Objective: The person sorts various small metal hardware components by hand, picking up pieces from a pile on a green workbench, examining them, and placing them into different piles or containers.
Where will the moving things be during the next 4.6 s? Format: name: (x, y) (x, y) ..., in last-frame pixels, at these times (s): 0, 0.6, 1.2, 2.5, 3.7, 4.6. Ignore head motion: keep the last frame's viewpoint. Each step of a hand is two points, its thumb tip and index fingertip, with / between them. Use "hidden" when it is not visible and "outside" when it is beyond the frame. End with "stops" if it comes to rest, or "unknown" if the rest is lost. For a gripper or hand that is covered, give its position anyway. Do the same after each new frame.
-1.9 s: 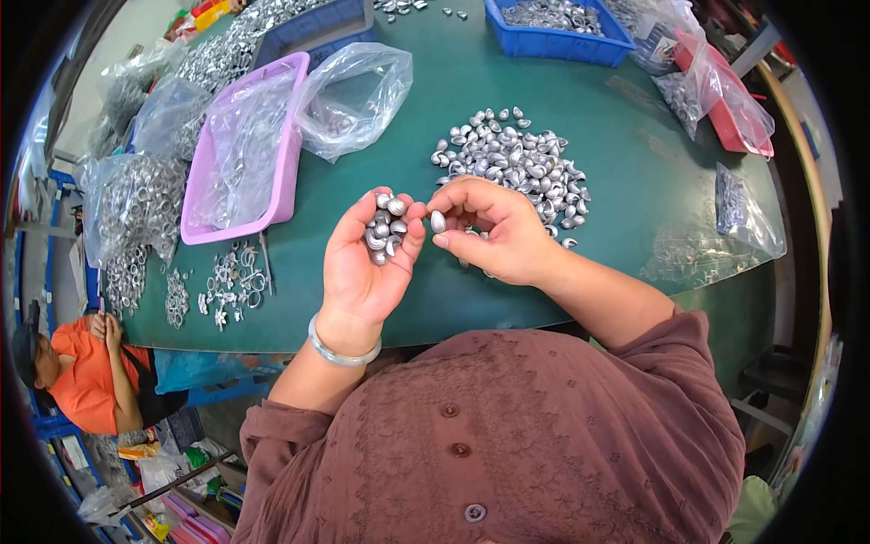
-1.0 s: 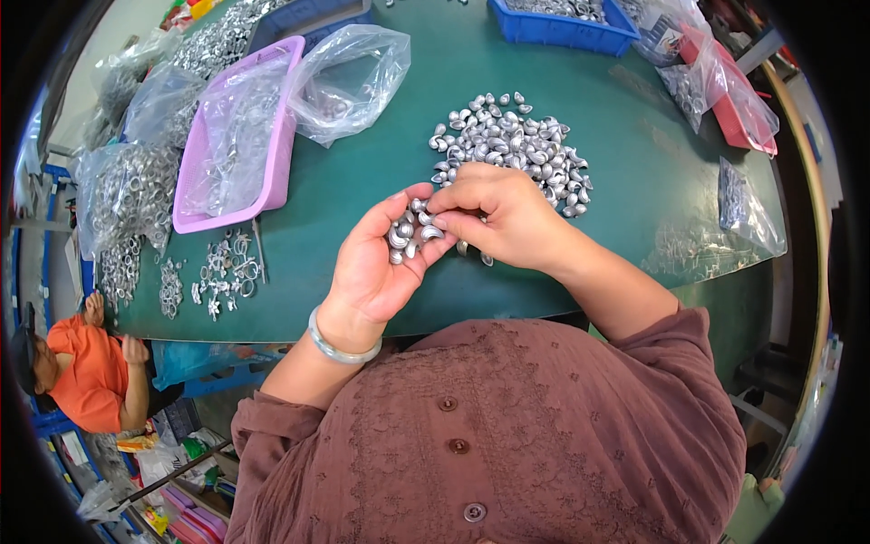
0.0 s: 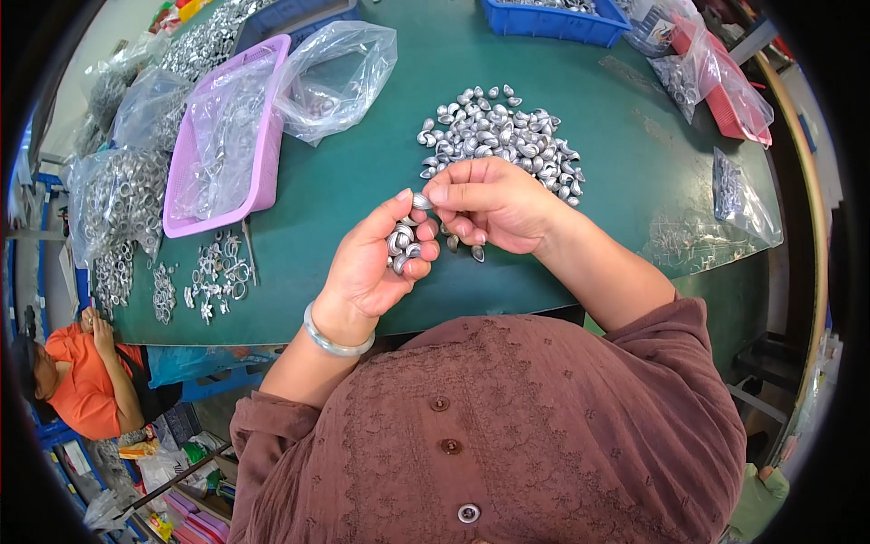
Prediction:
handful of silver shell-shaped metal pieces: (402, 245) (399, 244) (404, 250) (401, 254) (399, 253) (388, 225)
silver shell-shaped metal piece: (423, 201) (458, 182) hidden hidden hidden hidden
silver shell-shaped metal piece: hidden (412, 213) (420, 209) (420, 204) (440, 180) hidden
left hand: (401, 191)/(415, 215) (397, 196)/(428, 206) (404, 195)/(428, 203) (412, 208)/(423, 203) (411, 211)/(425, 196) (426, 200)/(433, 192)
right hand: (437, 188)/(435, 202) (459, 173)/(451, 168) (434, 225)/(418, 199) (432, 215)/(417, 193) (442, 191)/(445, 177) (443, 204)/(442, 190)

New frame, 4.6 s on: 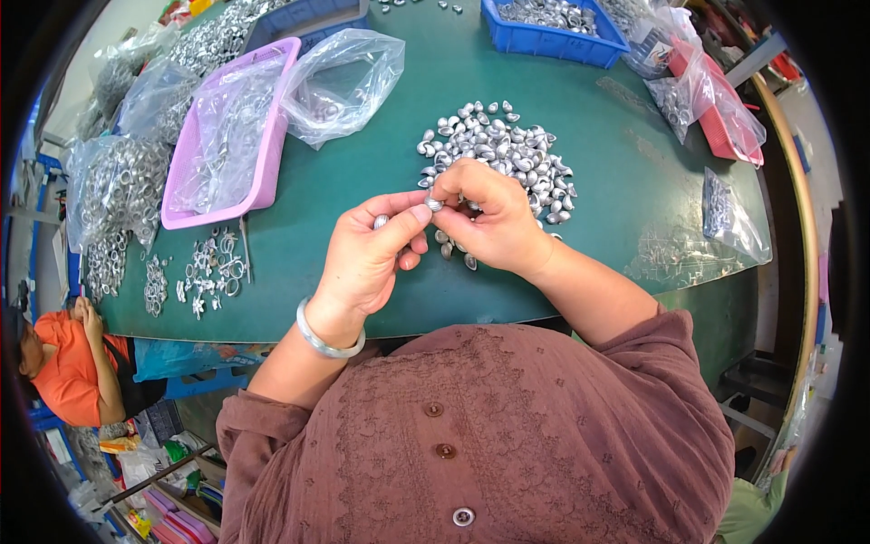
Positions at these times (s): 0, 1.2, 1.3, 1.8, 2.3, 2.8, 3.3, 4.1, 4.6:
handful of silver shell-shaped metal pieces: (386, 228) (400, 244) (400, 244) (400, 244) (401, 243) (421, 228) (384, 235) (391, 260) (391, 258)
left hand: (424, 207)/(431, 199) (416, 204)/(423, 212) (416, 204)/(423, 211) (410, 199)/(419, 212) (408, 197)/(424, 207) (384, 177)/(441, 175) (354, 184)/(413, 180) (396, 213)/(417, 214) (399, 210)/(415, 209)
right hand: (440, 212)/(441, 198) (434, 209)/(418, 188) (436, 208)/(416, 186) (436, 204)/(409, 190) (440, 192)/(412, 183) (540, 0)/(540, 1) (438, 224)/(427, 210) (441, 227)/(433, 220) (435, 228)/(430, 217)

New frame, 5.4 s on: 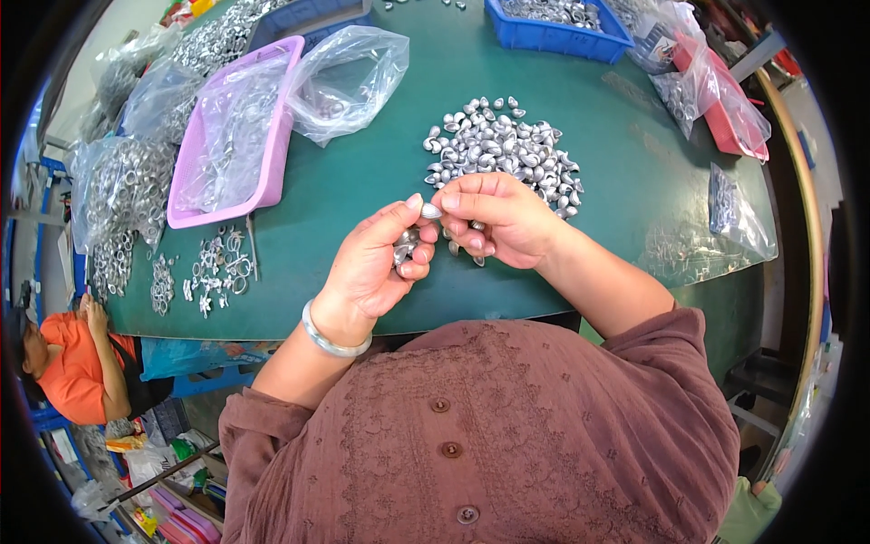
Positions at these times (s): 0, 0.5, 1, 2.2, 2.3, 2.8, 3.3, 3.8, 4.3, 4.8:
silver shell-shaped metal piece: (431, 211) (433, 204) (451, 185) hidden hidden hidden hidden hidden hidden hidden
silver shell-shaped metal piece: hidden hidden hidden hidden hidden hidden (428, 217) (445, 213) (458, 191) (469, 180)
left hand: (413, 196)/(425, 217) (413, 195)/(425, 218) (400, 187)/(430, 204) (405, 197)/(433, 201) (412, 194)/(431, 202) (411, 191)/(432, 199) (400, 190)/(445, 194) (412, 206)/(450, 200) (401, 205)/(432, 197) (392, 198)/(428, 183)
right hand: (447, 201)/(442, 211) (449, 194)/(448, 206) (465, 170)/(464, 180) (447, 198)/(441, 210) (447, 198)/(443, 213) (447, 194)/(452, 206) (452, 215)/(431, 201) (448, 218)/(442, 206) (468, 185)/(465, 192) (468, 184)/(460, 176)

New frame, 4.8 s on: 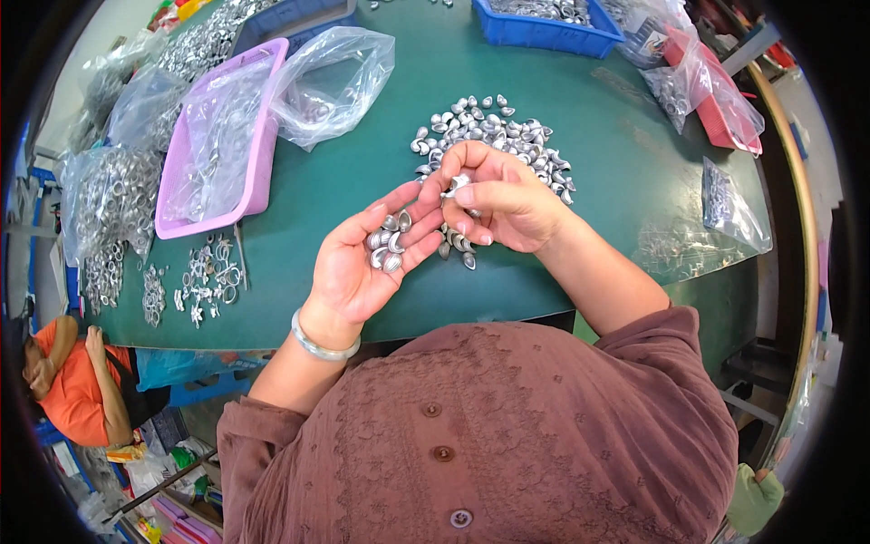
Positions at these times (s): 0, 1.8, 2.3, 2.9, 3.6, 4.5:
handful of silver shell-shaped metal pieces: (387, 242) (396, 260) (399, 250) (406, 258) (398, 262) (389, 248)
silver shell-shaped metal piece: hidden (427, 221) (443, 201) hidden hidden hidden
silver shell-shaped metal piece: hidden hidden hidden (428, 234) (420, 225) (457, 195)
left hand: (380, 203)/(417, 186) (409, 220)/(423, 220) (387, 197)/(431, 207) (391, 197)/(440, 210) (402, 218)/(416, 226) (366, 195)/(415, 193)
right hand: (457, 188)/(449, 180) (431, 233)/(434, 215) (436, 217)/(435, 204) (438, 241)/(423, 225) (434, 235)/(425, 218) (460, 192)/(449, 186)

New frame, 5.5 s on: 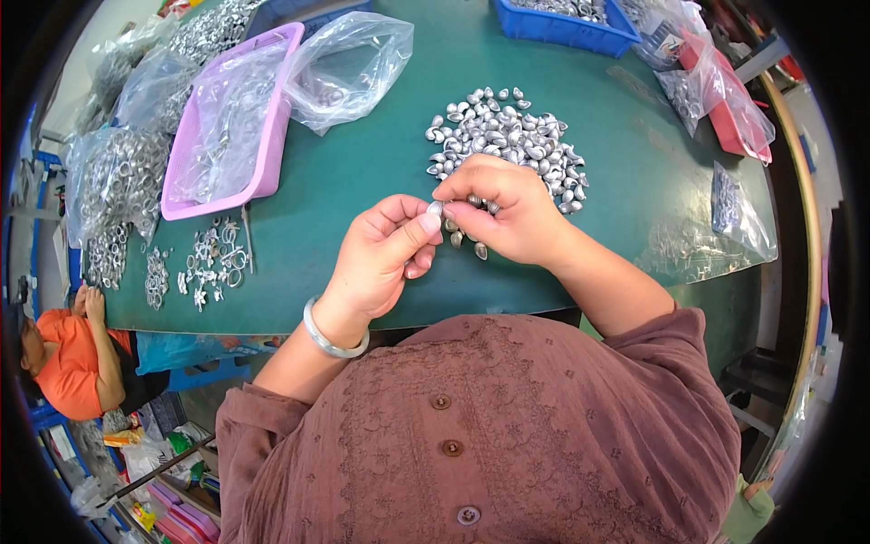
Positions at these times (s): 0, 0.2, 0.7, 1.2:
silver shell-shaped metal piece: (435, 209) (433, 211) (464, 183) hidden
left hand: (428, 212)/(435, 220) (433, 222)/(429, 216) (369, 175)/(415, 182) (378, 178)/(426, 171)
right hand: (451, 211)/(445, 197) (451, 221)/(434, 201) (468, 186)/(460, 181) (437, 242)/(421, 226)

